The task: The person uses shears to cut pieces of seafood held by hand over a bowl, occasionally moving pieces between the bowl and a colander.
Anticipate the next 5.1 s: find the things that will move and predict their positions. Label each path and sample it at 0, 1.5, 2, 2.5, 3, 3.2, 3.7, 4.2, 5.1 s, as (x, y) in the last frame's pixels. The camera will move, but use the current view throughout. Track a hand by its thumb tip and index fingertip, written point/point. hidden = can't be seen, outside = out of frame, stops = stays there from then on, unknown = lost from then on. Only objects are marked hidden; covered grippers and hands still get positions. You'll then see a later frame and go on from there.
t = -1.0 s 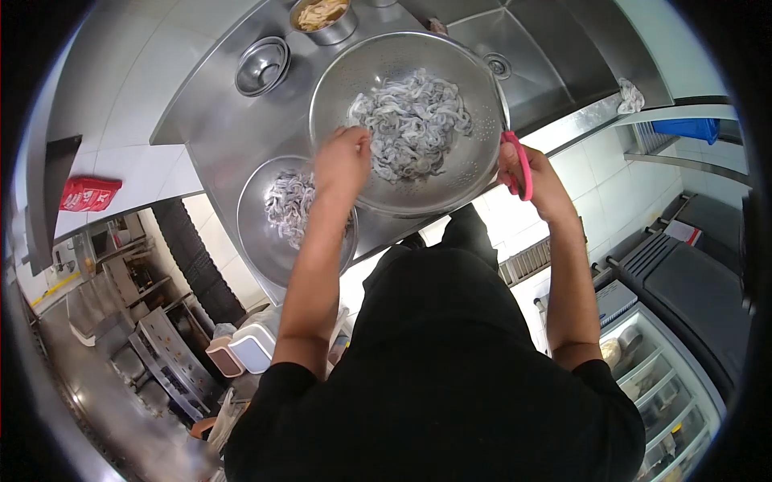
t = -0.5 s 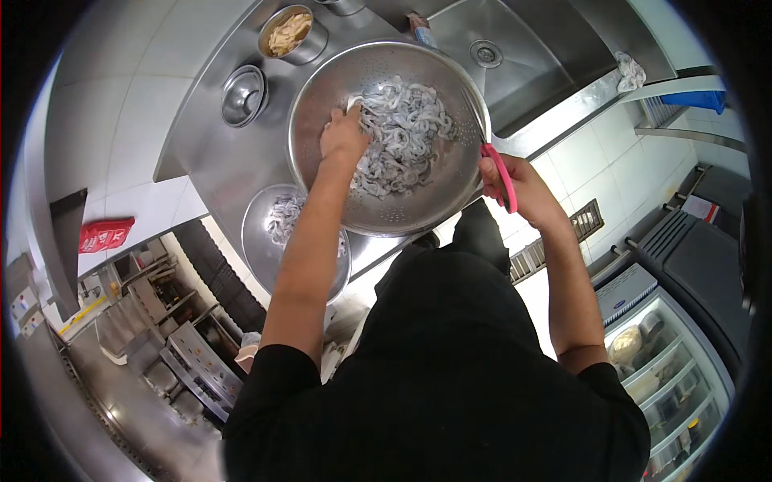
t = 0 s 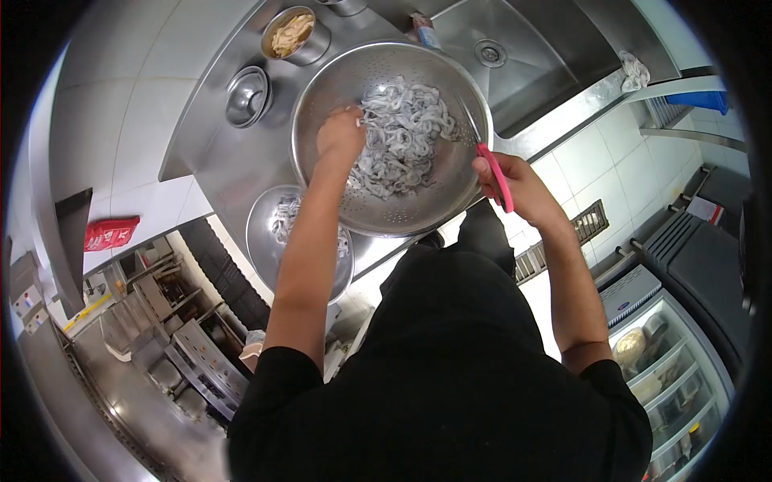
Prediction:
pink-handled kitchen shears: (479, 146) (468, 159) (431, 180) (348, 238) (306, 234) (296, 243) (285, 262) (284, 269) (306, 260)
gray tentacled seafood piece: hidden hidden (324, 135) (272, 160) (264, 201) (262, 211) (261, 224) (268, 236) (263, 252)
left hand: (363, 129)/(359, 116) (376, 146)/(379, 138) (333, 141)/(322, 137) (286, 159)/(271, 162) (253, 199)/(250, 202) (246, 209)/(245, 211) (257, 232)/(252, 213) (271, 243)/(268, 233) (261, 246)/(260, 243)
right hand: (473, 161)/(478, 183) (459, 176)/(470, 200) (426, 196)/(442, 221) (357, 241)/(371, 272) (316, 233)/(327, 264) (305, 246)/(322, 270) (290, 258)/(315, 286) (283, 258)/(307, 286) (302, 264)/(334, 280)

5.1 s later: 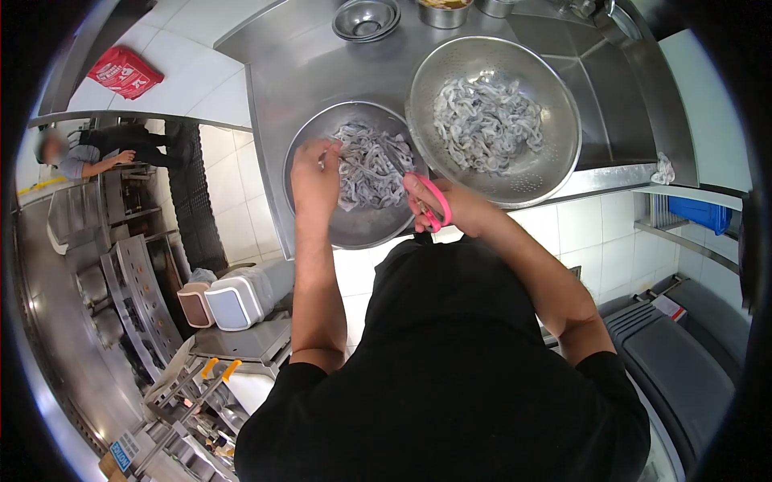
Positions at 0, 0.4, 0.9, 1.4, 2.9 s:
pink-handled kitchen shears: (407, 176) (404, 194) (408, 189) (422, 177) (438, 190)
gray tentacled seafood piece: (330, 154) (346, 143) (353, 138) (374, 144) (377, 135)
left hand: (334, 146)/(331, 144) (347, 137)/(350, 138) (364, 140)/(359, 138) (384, 148)/(380, 146) (380, 136)/(365, 133)
right hand: (408, 175)/(419, 213) (406, 201)/(423, 234) (405, 207)/(426, 230) (416, 190)/(427, 217) (430, 227)/(458, 216)

